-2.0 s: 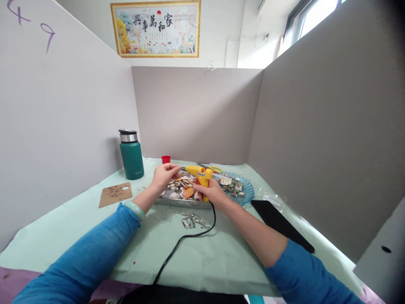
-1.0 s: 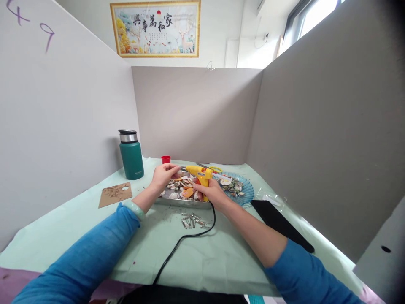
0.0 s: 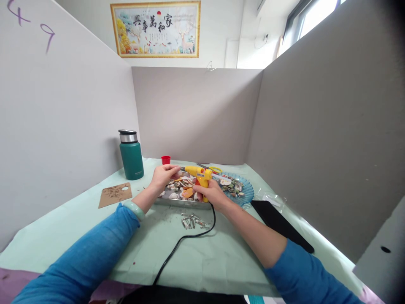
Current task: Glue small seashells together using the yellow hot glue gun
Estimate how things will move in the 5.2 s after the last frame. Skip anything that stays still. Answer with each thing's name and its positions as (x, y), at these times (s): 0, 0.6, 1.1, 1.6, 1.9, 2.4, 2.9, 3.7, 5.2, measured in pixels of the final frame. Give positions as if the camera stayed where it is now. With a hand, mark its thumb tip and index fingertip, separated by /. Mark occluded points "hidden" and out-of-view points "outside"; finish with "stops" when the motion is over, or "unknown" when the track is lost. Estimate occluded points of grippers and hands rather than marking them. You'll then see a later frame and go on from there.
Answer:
yellow hot glue gun: (201, 175) (200, 174) (203, 174) (208, 172) stops
small seashell piece: (179, 168) (178, 168) (178, 168) (193, 179) (194, 181) stops
left hand: (182, 167)/(180, 169) (182, 167)/(179, 169) (182, 167)/(179, 169) (192, 179)/(192, 179) (193, 182)/(194, 182) (194, 184)/(196, 179) (194, 186)/(194, 180) (197, 185)/(192, 179) (196, 187)/(193, 185)
right hand: (193, 187)/(194, 183) (193, 187)/(193, 183) (194, 184)/(195, 181) (198, 179)/(199, 177) (196, 181)/(196, 179) stops

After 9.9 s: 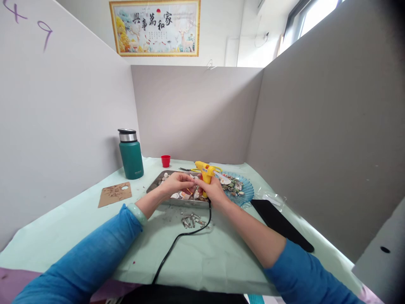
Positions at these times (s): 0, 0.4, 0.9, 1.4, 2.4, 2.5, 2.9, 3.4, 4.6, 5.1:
yellow hot glue gun: (206, 171) (205, 172) (205, 173) (202, 174) (192, 191) stops
left hand: (197, 185)/(196, 186) (197, 186)/(192, 188) (192, 189)/(187, 191) (188, 189)/(187, 189) (195, 181)/(192, 180) (196, 180)/(193, 180) (195, 183)/(192, 180) (180, 180)/(182, 180) (176, 185)/(175, 187) (169, 190)/(170, 189)
right hand: (195, 179)/(199, 176) (194, 182)/(199, 177) (194, 182)/(198, 177) (193, 183)/(196, 179) (194, 182)/(195, 184) (195, 181)/(195, 184) (195, 181)/(193, 183) (197, 179)/(198, 184) (199, 179)/(200, 184) (197, 183)/(199, 187)

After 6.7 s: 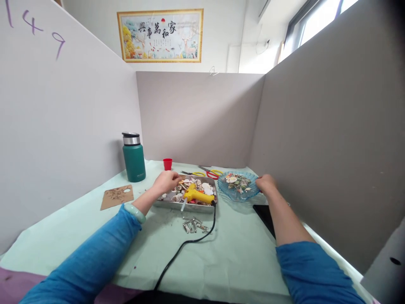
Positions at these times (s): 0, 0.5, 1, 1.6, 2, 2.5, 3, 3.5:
yellow hot glue gun: (196, 195) (196, 195) (196, 195) (196, 195) (189, 195) (203, 170) (206, 177) (208, 177)
blue plastic dish of shells: (239, 185) (206, 169) (108, 197) (79, 229) stops
left hand: (181, 180)/(179, 185) (191, 196)/(183, 204) (201, 267)/(197, 271) outside/(210, 299) (190, 169)/(189, 175) (175, 188)/(175, 189) (179, 199)/(179, 197) (186, 192)/(187, 192)
right hand: (254, 183)/(254, 181) (225, 167)/(222, 159) (142, 185)/(140, 181) (148, 197)/(144, 198) (192, 199)/(197, 198) (205, 175)/(203, 180) (197, 186)/(198, 183) (199, 185)/(199, 183)

